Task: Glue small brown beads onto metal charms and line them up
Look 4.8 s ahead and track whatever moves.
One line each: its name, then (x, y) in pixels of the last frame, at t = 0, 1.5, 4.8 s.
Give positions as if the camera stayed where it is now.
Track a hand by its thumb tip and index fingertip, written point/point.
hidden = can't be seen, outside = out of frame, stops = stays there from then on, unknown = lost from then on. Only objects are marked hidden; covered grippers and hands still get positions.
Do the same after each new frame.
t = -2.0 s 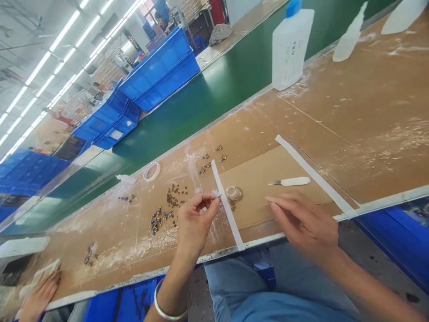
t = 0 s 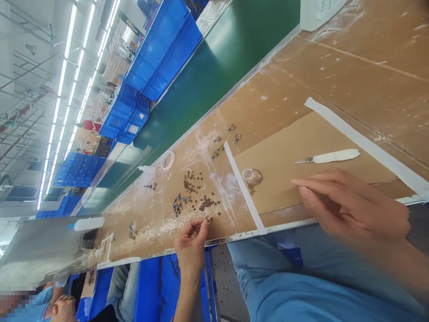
blue and gold metal charm: (208, 219) (211, 222) (229, 127)
left hand: (207, 220)/(206, 222) (210, 223)/(208, 224) (184, 211)/(187, 209)
right hand: (302, 186)/(291, 183) (305, 202)/(294, 198) (299, 176)/(293, 172)

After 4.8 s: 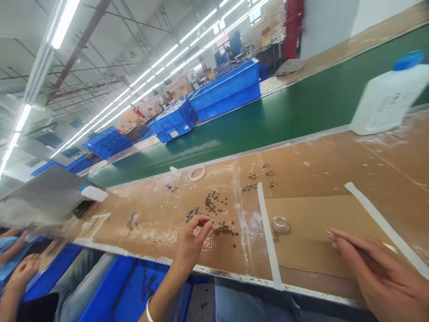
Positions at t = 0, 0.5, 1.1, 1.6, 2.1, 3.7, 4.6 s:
blue and gold metal charm: (212, 221) (264, 210) (269, 213) (239, 219) (231, 241) (234, 224) (288, 179)
thin metal pick: (332, 234) (342, 229) (353, 230) (355, 232) (342, 234) (345, 231) (351, 234)
left hand: (210, 222)/(211, 223) (268, 211)/(267, 211) (270, 214)/(271, 216) (242, 221)/(239, 220) (231, 243)/(230, 243) (236, 225)/(234, 223) (207, 204)/(209, 207)
right hand: (340, 242)/(333, 236) (350, 234)/(338, 228) (362, 236)/(349, 226) (361, 238)/(349, 228) (348, 238)/(338, 229) (351, 240)/(342, 229) (348, 243)/(336, 235)

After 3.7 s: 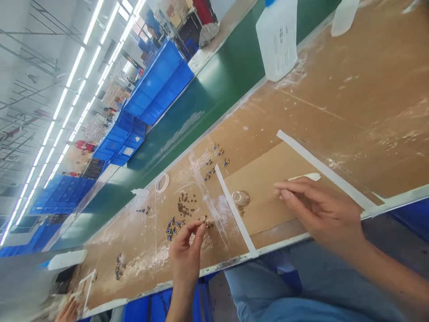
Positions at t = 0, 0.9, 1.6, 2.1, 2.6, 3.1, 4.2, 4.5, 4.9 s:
blue and gold metal charm: (205, 223) (237, 153) stops
blue and gold metal charm: hidden hidden (169, 236) (167, 235) (202, 210) (230, 194) (206, 227) (207, 226) (210, 225)
left hand: (204, 224)/(203, 223) (176, 216)/(180, 217) (169, 242)/(173, 237) (164, 237)/(166, 235) (202, 214)/(200, 209) (230, 199)/(228, 199) (206, 229)/(204, 229) (208, 227)/(207, 228) (211, 226)/(209, 228)

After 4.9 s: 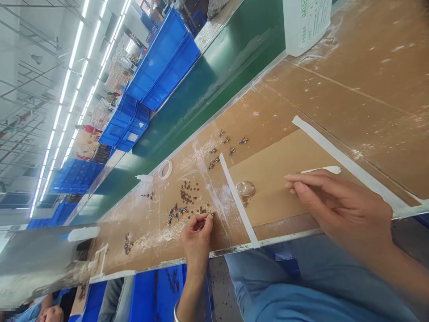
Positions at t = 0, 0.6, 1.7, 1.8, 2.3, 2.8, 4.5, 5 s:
blue and gold metal charm: (211, 214) (212, 214) (221, 232) (228, 241) (238, 253) (205, 190) (202, 160) (202, 160)
left hand: (212, 215)/(210, 216) (212, 212)/(211, 217) (222, 237)/(217, 235) (230, 248)/(224, 245) (238, 261)/(234, 261) (201, 195)/(202, 197) (174, 231)/(178, 227) (178, 210)/(180, 210)
right hand: (297, 185)/(285, 179) (299, 185)/(287, 178) (272, 238)/(260, 235) (262, 244)/(251, 241) (251, 264)/(240, 261) (287, 208)/(275, 199) unknown

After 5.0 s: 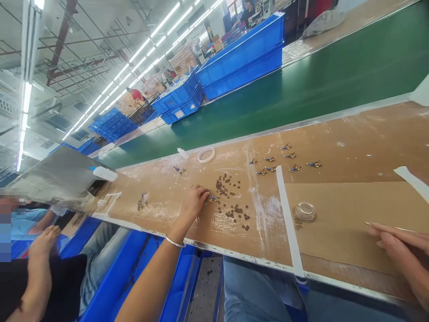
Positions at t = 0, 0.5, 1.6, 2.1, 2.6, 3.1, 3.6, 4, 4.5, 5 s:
blue and gold metal charm: (208, 194) (211, 187) (302, 197) (306, 197) (241, 222) (236, 225) (233, 228) (241, 224) (243, 224) (248, 221)
thin metal pick: hidden (398, 225) (425, 221) (427, 221) hidden hidden hidden hidden hidden hidden
left hand: (206, 192)/(208, 194) (213, 184)/(211, 186) (301, 198)/(296, 200) (303, 199)/(299, 201) (241, 220)/(237, 221) (235, 224)/(233, 226) (232, 228)/(232, 229) (239, 224)/(239, 225) (242, 224)/(240, 224) (248, 221)/(245, 221)

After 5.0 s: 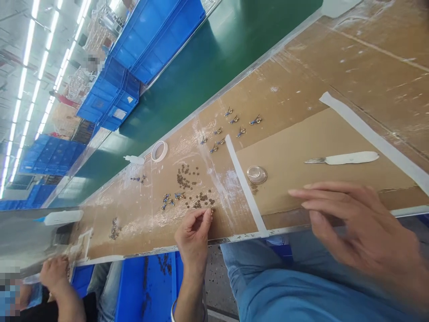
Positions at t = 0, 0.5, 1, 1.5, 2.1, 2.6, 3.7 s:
blue and gold metal charm: (212, 210) (212, 208) (213, 207) (214, 207) (213, 206) (236, 233) (239, 255)
left hand: (211, 211)/(211, 211) (212, 211)/(211, 211) (213, 210)/(212, 210) (213, 209)/(214, 210) (214, 208)/(213, 208) (228, 232)/(224, 230) (229, 270)/(244, 270)
right hand: (310, 209)/(298, 207) (312, 208)/(304, 205) (314, 206)/(307, 204) (314, 206)/(306, 202) (317, 205)/(311, 203) (249, 237)/(241, 237) (249, 253)/(238, 251)

